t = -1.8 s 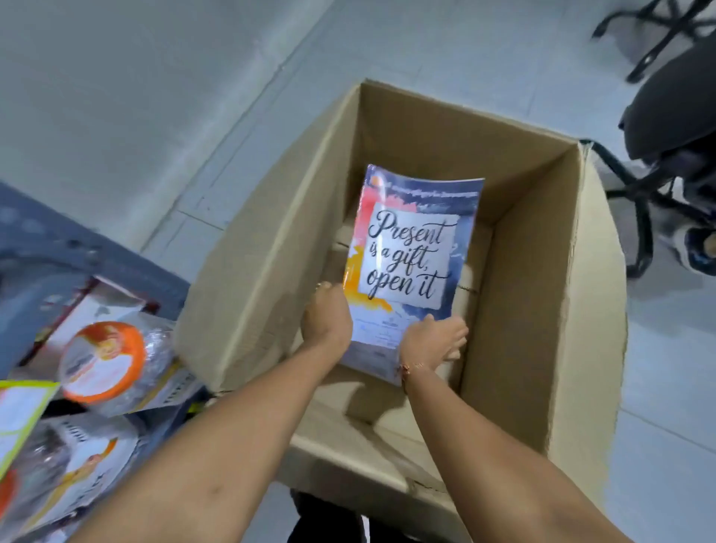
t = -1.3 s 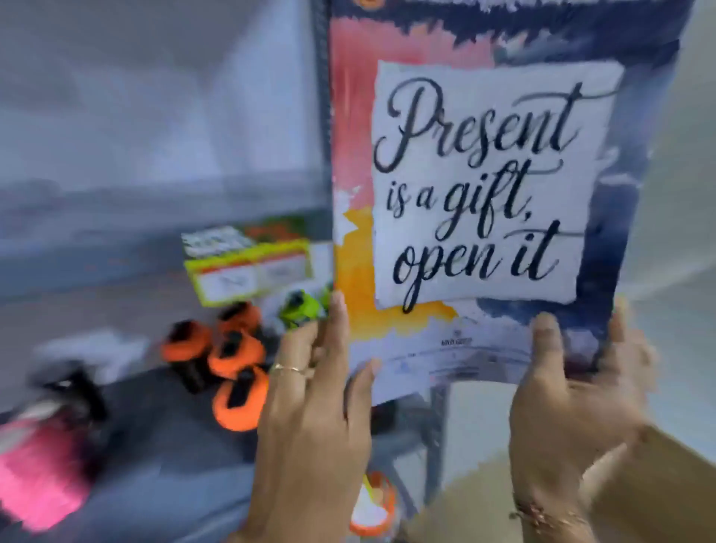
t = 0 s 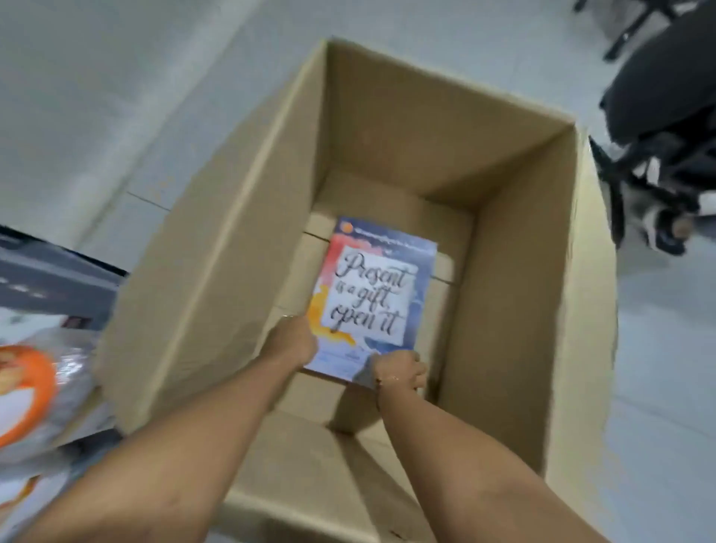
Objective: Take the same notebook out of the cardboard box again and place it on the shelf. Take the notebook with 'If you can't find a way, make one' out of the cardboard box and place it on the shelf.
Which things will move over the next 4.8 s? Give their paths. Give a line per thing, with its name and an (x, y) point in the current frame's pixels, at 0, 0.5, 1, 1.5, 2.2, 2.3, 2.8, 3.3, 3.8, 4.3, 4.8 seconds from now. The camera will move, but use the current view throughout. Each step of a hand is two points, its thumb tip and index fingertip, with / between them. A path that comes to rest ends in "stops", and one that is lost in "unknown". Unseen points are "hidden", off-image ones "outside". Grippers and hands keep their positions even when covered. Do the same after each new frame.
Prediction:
'If you can't find a way, make one' notebook: hidden hidden (361, 326) (361, 326) (361, 326) (361, 326) (368, 298) (383, 231) hidden hidden hidden
left hand: (312, 337)/(303, 331) (297, 344)/(296, 337) unknown
right hand: (379, 354)/(409, 359) (392, 358)/(416, 344) (81, 178)/(315, 93) unknown

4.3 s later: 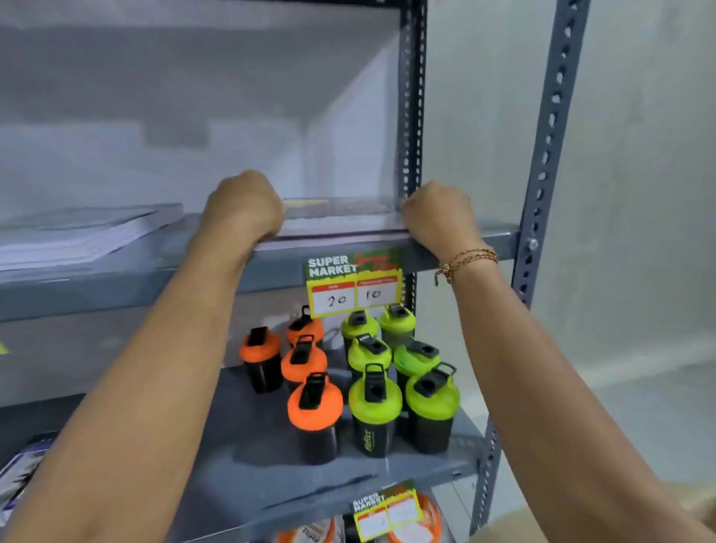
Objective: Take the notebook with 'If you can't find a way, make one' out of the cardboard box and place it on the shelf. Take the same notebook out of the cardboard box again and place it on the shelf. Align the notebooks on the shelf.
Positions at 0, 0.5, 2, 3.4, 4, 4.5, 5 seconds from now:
'If you can't find a way, make one' notebook: outside outside (484, 143) (339, 197) stops
left hand: (262, 212)/(271, 201) outside (346, 231)/(337, 198) (291, 218)/(286, 208) (272, 219)/(268, 206) (269, 221)/(265, 209) (268, 221)/(262, 210)
right hand: (422, 193)/(421, 195) outside (536, 225)/(569, 208) (392, 205)/(401, 207) (398, 208)/(405, 211) (403, 209)/(414, 223) (403, 208)/(415, 220)

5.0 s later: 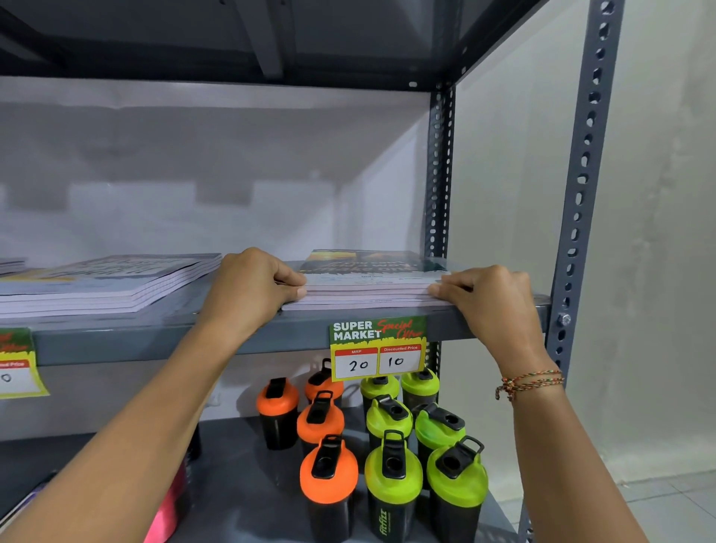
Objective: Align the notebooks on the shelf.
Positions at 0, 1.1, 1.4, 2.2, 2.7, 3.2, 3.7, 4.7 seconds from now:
right hand: (432, 279)/(444, 290) (440, 273)/(443, 282) (431, 282)/(441, 276) (435, 285)/(446, 283) (436, 287)/(448, 271) (439, 284)/(449, 274) (438, 283)/(446, 275) (447, 280)/(454, 273)

